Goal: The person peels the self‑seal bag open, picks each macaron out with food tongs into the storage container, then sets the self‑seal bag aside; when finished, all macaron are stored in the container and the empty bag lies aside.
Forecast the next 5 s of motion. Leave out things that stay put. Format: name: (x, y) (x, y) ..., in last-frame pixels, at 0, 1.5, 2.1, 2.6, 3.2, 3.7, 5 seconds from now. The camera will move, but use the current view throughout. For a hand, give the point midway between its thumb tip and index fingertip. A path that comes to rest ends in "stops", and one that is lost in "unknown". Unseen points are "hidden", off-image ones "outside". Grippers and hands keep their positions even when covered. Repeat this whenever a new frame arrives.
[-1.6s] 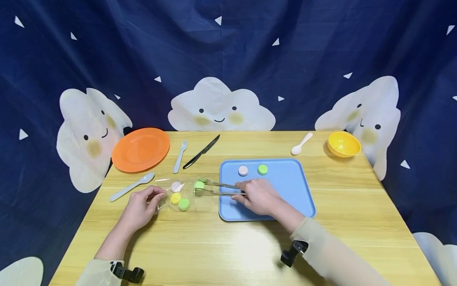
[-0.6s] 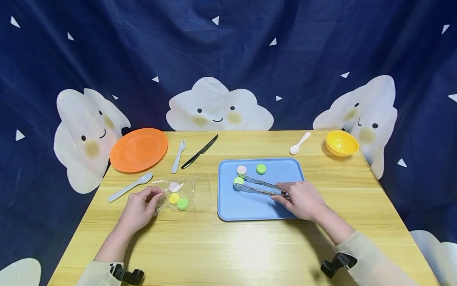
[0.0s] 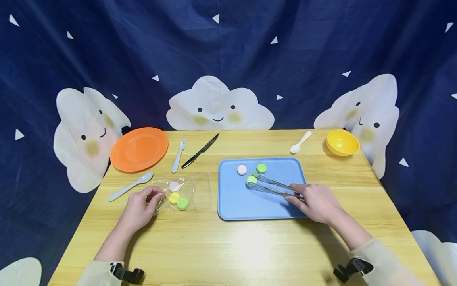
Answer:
metal food tongs: (276, 187) (282, 176) (236, 189) (218, 193) (208, 193) (203, 199) (242, 185)
green macaron: (251, 181) (279, 168) stops
green macaron: (182, 203) (182, 203) (182, 203) (182, 203) (182, 203) (181, 203) (220, 184)
right hand: (287, 195) (293, 188) (247, 195) (226, 199) (218, 200) (217, 205) (253, 192)

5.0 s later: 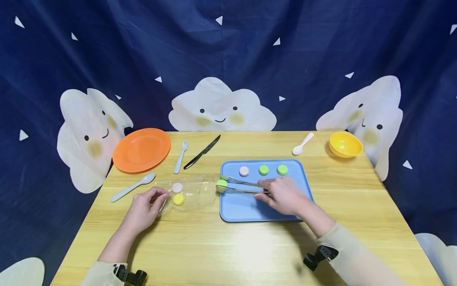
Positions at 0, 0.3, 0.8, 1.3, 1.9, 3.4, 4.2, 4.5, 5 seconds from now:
metal food tongs: (244, 187) (259, 190) (266, 193) (256, 190) (221, 192) (209, 191) (199, 197) (201, 196) (223, 192)
green macaron: (222, 185) (236, 186) (244, 191) stops
yellow macaron: (179, 199) (179, 199) (179, 199) (179, 199) (179, 199) (179, 199) (178, 199) (180, 199) (200, 192)
right hand: (255, 193) (270, 196) (277, 200) (267, 198) (235, 200) (223, 198) (213, 202) (217, 202) (238, 199)

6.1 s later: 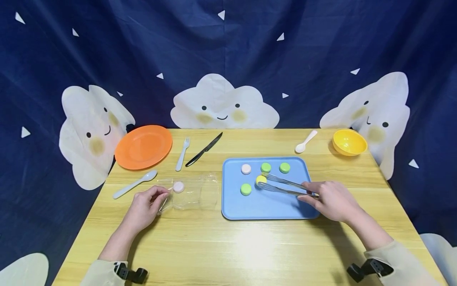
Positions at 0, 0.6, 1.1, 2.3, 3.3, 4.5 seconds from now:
metal food tongs: (286, 187) (294, 191) (287, 187) (216, 188) (226, 190) (206, 188)
right hand: (299, 196) (306, 199) (299, 199) (230, 196) (236, 195) (221, 196)

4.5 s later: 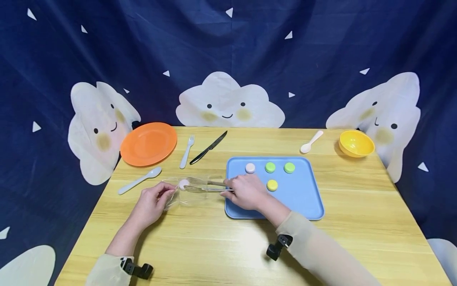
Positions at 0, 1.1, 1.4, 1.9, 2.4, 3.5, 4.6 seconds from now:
metal food tongs: (210, 187) (202, 187) (204, 187) (223, 189) (251, 186) (307, 190) (319, 197)
pink macaron: (184, 184) (181, 184) (183, 186) (199, 187) (226, 182) (278, 179) (288, 185)
right hand: (225, 194) (215, 194) (219, 195) (237, 197) (263, 195) (318, 201) (329, 206)

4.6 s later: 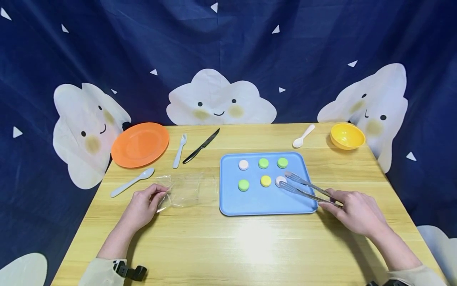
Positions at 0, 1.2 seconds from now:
metal food tongs: (311, 191) (342, 178)
left hand: (164, 193) (171, 198)
right hand: (322, 200) (350, 190)

